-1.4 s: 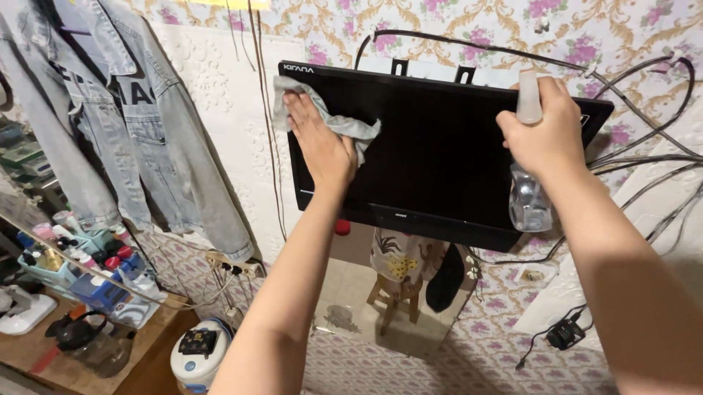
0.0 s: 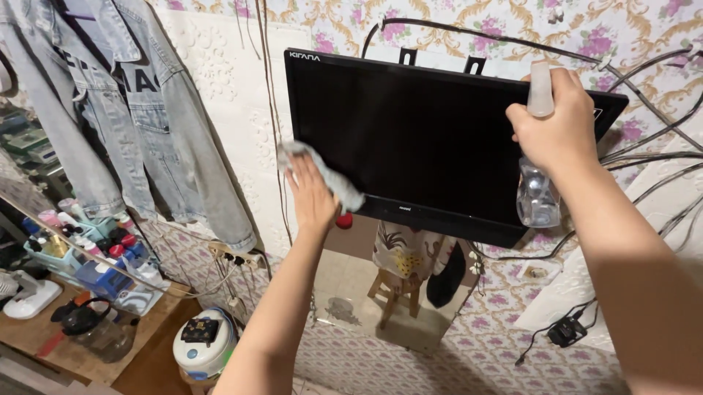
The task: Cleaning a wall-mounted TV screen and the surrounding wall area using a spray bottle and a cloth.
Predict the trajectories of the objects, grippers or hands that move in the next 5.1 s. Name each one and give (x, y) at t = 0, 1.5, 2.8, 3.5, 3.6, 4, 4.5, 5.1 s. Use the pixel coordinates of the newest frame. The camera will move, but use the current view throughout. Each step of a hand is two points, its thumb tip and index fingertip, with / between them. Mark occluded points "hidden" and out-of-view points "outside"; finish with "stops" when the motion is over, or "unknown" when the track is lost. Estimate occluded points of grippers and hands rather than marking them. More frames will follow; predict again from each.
grey cleaning cloth: (327, 176) (338, 128) (304, 135) (270, 145) (276, 164) (303, 203) (396, 199) (451, 66)
left hand: (339, 191)/(304, 154) (349, 124)/(300, 116) (290, 132)/(289, 113) (266, 154)/(266, 139) (267, 169)/(270, 159) (298, 210)/(296, 206) (421, 221)/(397, 192) (461, 116)/(472, 59)
right hand: (518, 105)/(535, 84) (530, 102)/(544, 81) (526, 109)/(541, 88) (526, 110)/(543, 89) (527, 110)/(543, 88) (528, 107)/(543, 84) (526, 107)/(546, 84) (533, 105)/(550, 83)

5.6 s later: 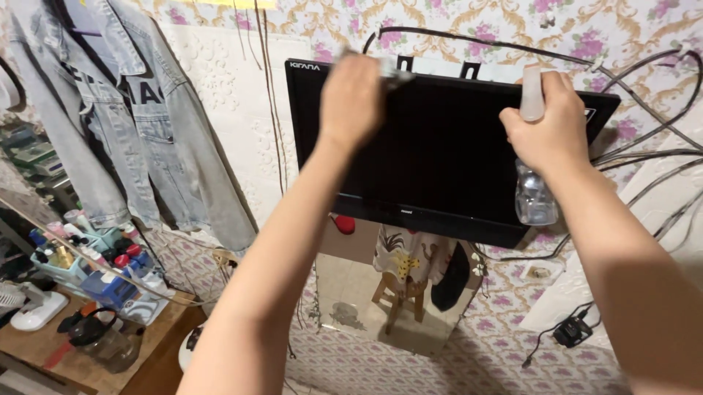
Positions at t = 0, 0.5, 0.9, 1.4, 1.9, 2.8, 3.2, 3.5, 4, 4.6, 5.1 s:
grey cleaning cloth: (384, 69) (535, 93) (599, 100) (477, 176) (281, 92) (281, 130) (295, 197) (287, 166) (327, 225) (347, 237) (358, 206)
clear spray bottle: (535, 170) (591, 212) (657, 246) (560, 274) (482, 166) (468, 161) (468, 162) (467, 163) (468, 167) (467, 172) (466, 197)
left hand: (372, 79)/(376, 70) (529, 141)/(573, 94) (590, 148)/(628, 101) (457, 199)/(490, 172) (289, 102)/(250, 73) (286, 136)/(299, 139) (294, 187)/(303, 195) (288, 167)/(289, 184) (324, 213)/(327, 207) (341, 238)/(344, 224) (394, 228)/(372, 201)
right hand: (510, 110)/(529, 89) (605, 162)/(653, 119) (674, 200)/outside (559, 235)/(570, 190) (480, 132)/(494, 86) (469, 115)/(471, 85) (462, 118)/(464, 89) (464, 119)/(462, 97) (460, 123)/(459, 95) (457, 131)/(456, 111) (463, 163)/(470, 111)

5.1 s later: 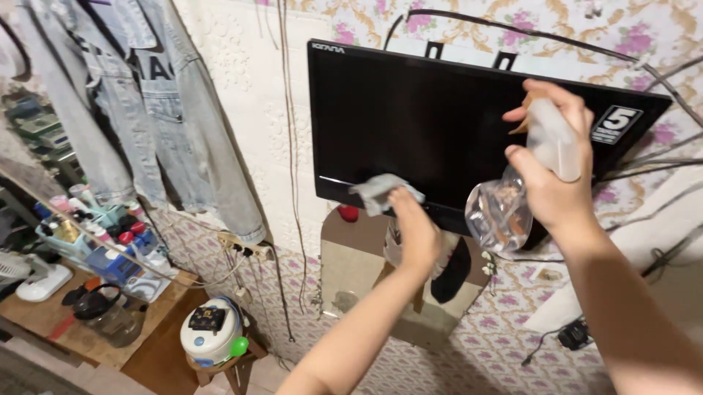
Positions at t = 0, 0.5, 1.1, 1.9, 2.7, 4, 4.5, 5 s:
grey cleaning cloth: (382, 192) (511, 214) (512, 229) (514, 204) (542, 240) (543, 254) (600, 258) (571, 242)
clear spray bottle: (516, 189) (572, 274) (565, 297) (562, 301) (616, 309) (591, 349) (584, 334) (562, 297)
left hand: (418, 218)/(397, 187) (492, 230)/(506, 214) (499, 193)/(483, 194) (504, 208)/(516, 179) (471, 205)/(497, 191) (542, 230)/(546, 229) (606, 337)/(577, 253) (569, 337)/(570, 253)
right hand: (514, 152)/(532, 94) (582, 237)/(577, 201) (554, 265)/(546, 230) (553, 266)/(547, 219) (636, 277)/(622, 249) (584, 319)/(599, 253) (598, 282)/(619, 254) (540, 286)/(581, 244)

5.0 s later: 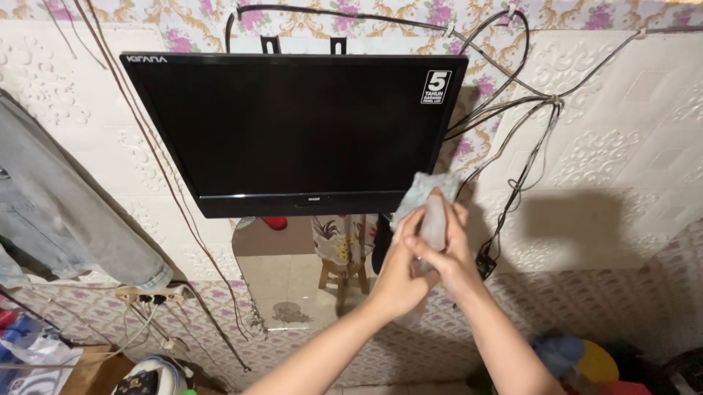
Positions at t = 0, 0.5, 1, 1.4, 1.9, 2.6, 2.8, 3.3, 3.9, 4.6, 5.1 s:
grey cleaning cloth: (424, 194) (495, 149) (438, 150) (461, 96) (475, 71) (474, 83) (449, 141) (336, 194) (468, 123) (427, 190) (366, 229)
clear spray bottle: (428, 241) (348, 216) (325, 127) (324, 132) (320, 140) (319, 142) (316, 142) (315, 139) (306, 148) (309, 147) (309, 143)
left hand: (441, 272)/(423, 204) (367, 207)/(355, 170) (363, 107)/(368, 64) (362, 116)/(360, 65) (363, 114)/(357, 76) (365, 109)/(346, 95) (362, 108)/(340, 89) (354, 106)/(337, 102) (348, 115)/(337, 100) (347, 123)/(356, 96) (347, 117)/(347, 92)
right hand: (410, 239)/(434, 193) (493, 151)/(533, 143) (425, 194)/(431, 157) (440, 133)/(454, 92) (435, 114)/(453, 65) (441, 131)/(448, 80) (429, 179)/(427, 136) (328, 224)/(306, 207) (473, 148)/(487, 106) (431, 196)/(430, 177) (370, 234)/(372, 225)

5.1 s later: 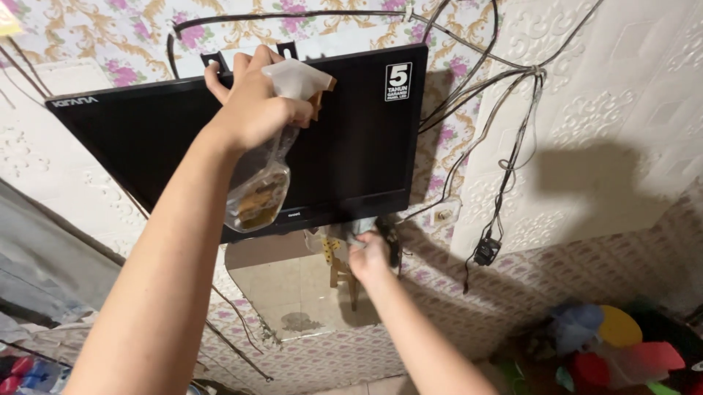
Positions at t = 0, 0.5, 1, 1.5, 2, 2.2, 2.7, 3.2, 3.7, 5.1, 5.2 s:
grey cleaning cloth: (362, 229) (365, 228) (490, 99) (435, 125) (422, 98) (422, 122) hidden hidden hidden (335, 71) (332, 71)
clear spray bottle: (271, 159) (272, 159) (265, 164) (263, 168) (263, 168) (266, 168) (266, 172) (267, 167) stops
left hand: (307, 125)/(305, 96) (310, 125)/(300, 103) (302, 127)/(290, 88) (296, 141)/(316, 95) (296, 142)/(313, 98) (299, 141)/(314, 96) (292, 141)/(303, 96) (298, 140)/(312, 96) (299, 145)/(318, 99) (276, 158)/(298, 114) (276, 165)/(298, 118)
right hand: (367, 234)/(368, 224) (365, 234)/(366, 221) (475, 125)/(496, 89) (419, 166)/(420, 129) (380, 119)/(372, 106) (416, 146)/(398, 123) (398, 103)/(385, 90) (400, 87)/(387, 90) (417, 139)/(412, 138) (386, 95)/(369, 81) (386, 91)/(367, 80)

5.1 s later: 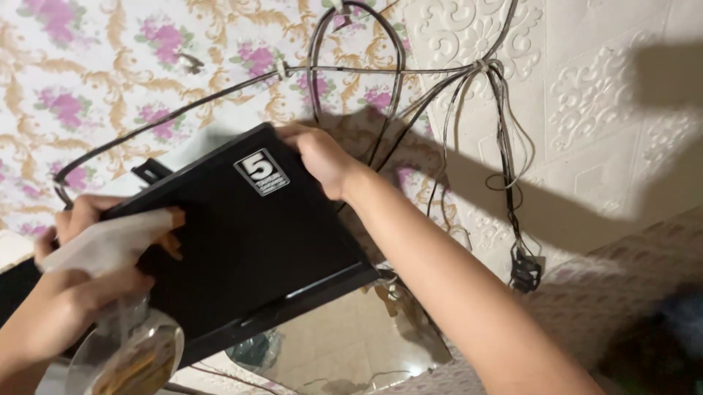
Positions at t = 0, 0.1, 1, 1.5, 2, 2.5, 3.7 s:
grey cleaning cloth: (214, 140) (209, 143) (342, 202) (395, 174) (350, 138) (348, 157) (567, 10)
clear spray bottle: (123, 313) (121, 311) (114, 335) (110, 334) (95, 336) (89, 331) (108, 310)
left hand: (137, 291)/(159, 223) (139, 300)/(159, 228) (138, 308)/(157, 239) (144, 297)/(163, 226) (135, 293)/(139, 220) (130, 290)/(140, 219) (139, 269)/(141, 197)
right hand: (289, 141)/(265, 132) (288, 137)/(261, 133) (365, 204)/(345, 197) (429, 180)/(425, 168) (365, 188)/(334, 171) (347, 204)/(337, 196) (550, 30)/outside

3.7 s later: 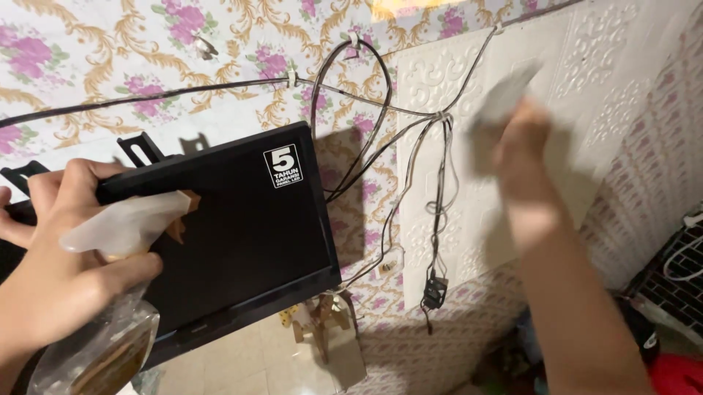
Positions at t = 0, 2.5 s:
grey cleaning cloth: (501, 105) (466, 118)
right hand: (490, 116)/(492, 96) (447, 165)/(452, 117)

